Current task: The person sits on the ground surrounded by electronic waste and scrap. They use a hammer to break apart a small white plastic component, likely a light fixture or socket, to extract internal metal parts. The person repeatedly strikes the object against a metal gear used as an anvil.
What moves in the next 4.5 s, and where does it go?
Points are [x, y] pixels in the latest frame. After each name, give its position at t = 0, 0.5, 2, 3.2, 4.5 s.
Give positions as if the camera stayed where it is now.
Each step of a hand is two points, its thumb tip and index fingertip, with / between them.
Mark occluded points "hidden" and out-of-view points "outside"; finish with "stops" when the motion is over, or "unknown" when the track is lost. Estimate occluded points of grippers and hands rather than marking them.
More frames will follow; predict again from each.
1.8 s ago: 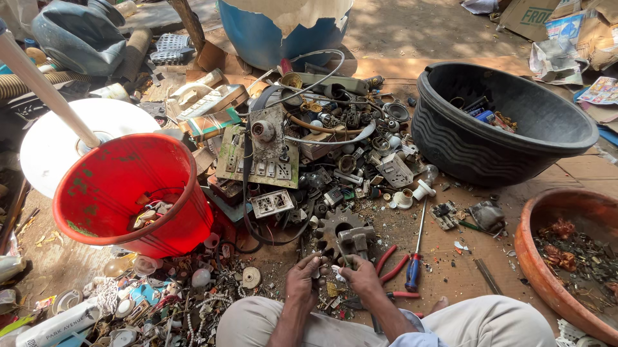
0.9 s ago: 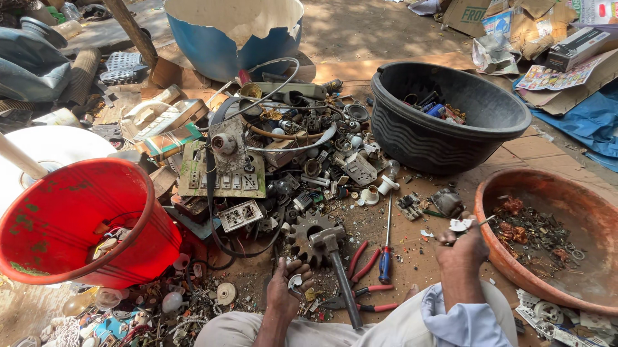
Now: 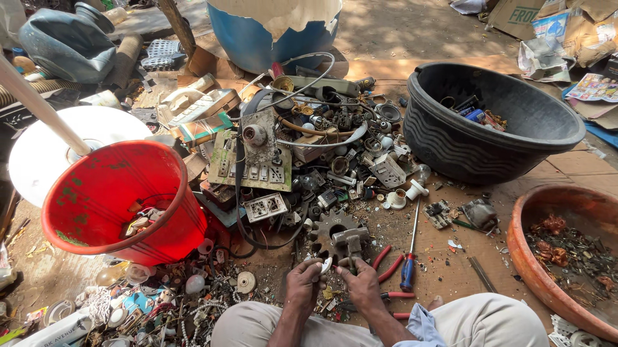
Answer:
small white plastic component: [326, 265] [330, 268] [260, 274] [320, 266] [310, 267]
small green-handled screwdriver: [351, 264] [340, 260] [394, 265] [336, 276] [329, 283]
left hand: [319, 263]/[322, 259] [323, 267]/[326, 265] [235, 268]/[253, 255] [314, 265]/[320, 259] [310, 263]/[312, 258]
right hand: [339, 268]/[339, 265] [337, 266]/[336, 268] [381, 267]/[377, 262] [327, 280]/[326, 275] [328, 289]/[322, 291]

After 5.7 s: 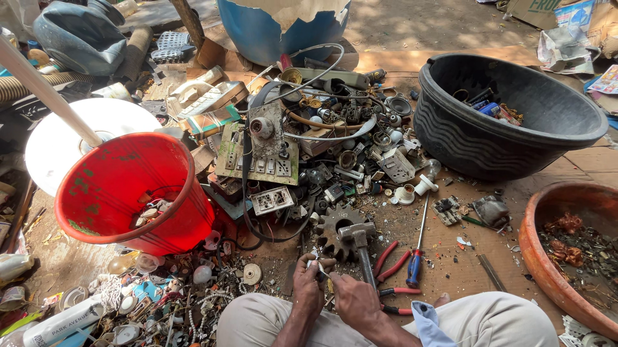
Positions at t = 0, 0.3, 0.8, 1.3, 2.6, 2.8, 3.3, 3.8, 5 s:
small white plastic component: [313, 264] [311, 265] [316, 268] [315, 264] [325, 261] [323, 259] [324, 259] [326, 261] [322, 268]
small green-handled screwdriver: [328, 277] [327, 276] [329, 280] [342, 262] [342, 257] [338, 265] [336, 271] [339, 272] [334, 279]
right hand: [337, 285]/[333, 273] [339, 294]/[333, 272] [327, 287]/[323, 289] [338, 267]/[333, 263] [341, 261]/[333, 259] [342, 270]/[334, 271] [340, 274]/[337, 283] [341, 275]/[341, 284] [337, 282]/[335, 279]

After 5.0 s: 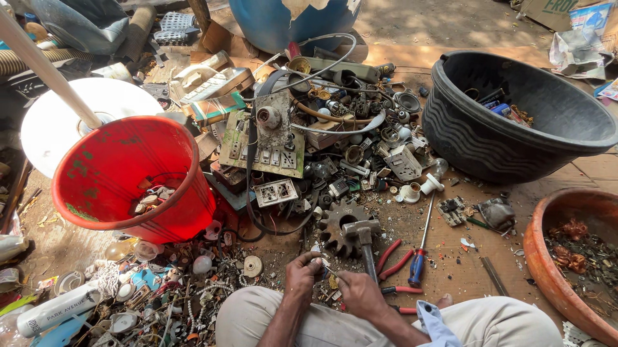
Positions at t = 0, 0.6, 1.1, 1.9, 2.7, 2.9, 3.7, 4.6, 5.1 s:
small white plastic component: [323, 262] [323, 261] [320, 264] [320, 257] [337, 260] [334, 262] [325, 257] stops
small green-handled screwdriver: [335, 275] [333, 273] [332, 277] [346, 268] [346, 263] [350, 258] [336, 274] [342, 279] [336, 274]
left hand: [319, 259]/[321, 255] [317, 258]/[320, 254] [315, 259]/[316, 256] [312, 258]/[316, 249] [332, 260]/[334, 252] [330, 263]/[333, 253] [316, 250]/[320, 245] [318, 250]/[322, 247] [319, 251]/[323, 250]
right hand: [338, 278]/[336, 274] [341, 279]/[340, 276] [343, 289]/[338, 271] [342, 270]/[340, 270] [336, 266]/[336, 268] [344, 262]/[343, 264] [336, 275]/[334, 280] [344, 273]/[336, 281] [335, 276]/[332, 282]

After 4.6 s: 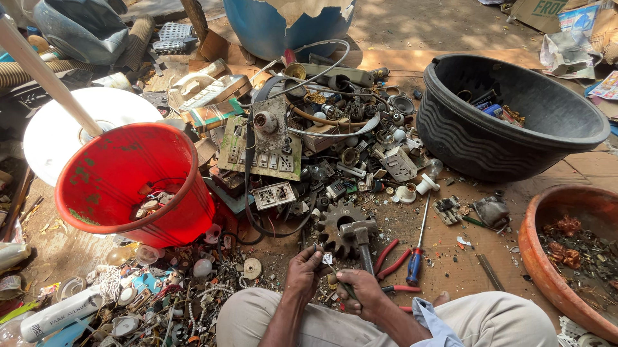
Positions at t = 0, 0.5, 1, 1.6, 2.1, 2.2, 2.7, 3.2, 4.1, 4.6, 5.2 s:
small green-handled screwdriver: [341, 280] [335, 276] [333, 273] [337, 274] [337, 279] [337, 279] [332, 272] [335, 273] [334, 269] [332, 272] [341, 277]
right hand: [343, 274]/[335, 282] [335, 278]/[331, 284] [334, 278]/[335, 274] [336, 275]/[332, 284] [336, 272]/[329, 281] [336, 272]/[330, 280] [338, 281]/[338, 278] [333, 273]/[324, 274] [333, 268]/[330, 276] [329, 271]/[324, 282] [340, 271]/[335, 280]

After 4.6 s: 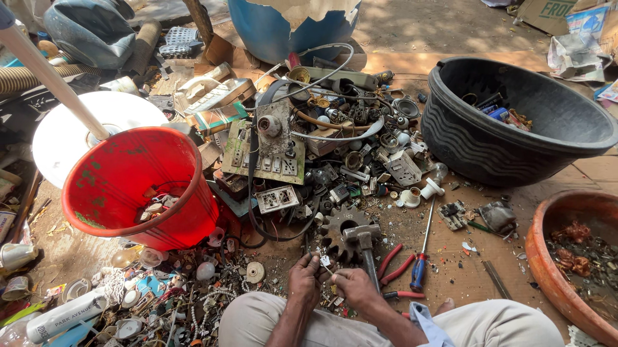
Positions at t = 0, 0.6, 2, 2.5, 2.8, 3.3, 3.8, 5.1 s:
small green-handled screwdriver: [335, 276] [344, 281] [336, 275] [346, 284] [342, 277] [333, 274] [338, 277] [341, 279]
right hand: [331, 275]/[327, 286] [343, 275]/[338, 284] [341, 280]/[341, 279] [340, 275]/[334, 281] [342, 276]/[338, 283] [335, 280]/[340, 282] [334, 279]/[335, 290] [337, 276]/[340, 280]

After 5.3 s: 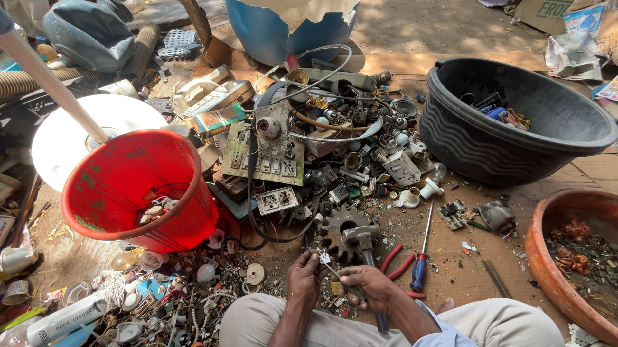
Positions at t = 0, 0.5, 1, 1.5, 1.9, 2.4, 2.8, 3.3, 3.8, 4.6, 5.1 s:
small green-handled screwdriver: [344, 281] [334, 273] [341, 281] [333, 274] [345, 283] [334, 273] [338, 276] [334, 269] [338, 274] stops
right hand: [345, 279]/[336, 279] [339, 280]/[342, 271] [339, 272]/[330, 278] [338, 283]/[339, 277] [341, 279]/[338, 287] [338, 282]/[340, 275] [339, 274]/[340, 285] [338, 275]/[343, 273] [337, 277]/[339, 280] [340, 275]/[351, 273] [340, 278]/[347, 272]

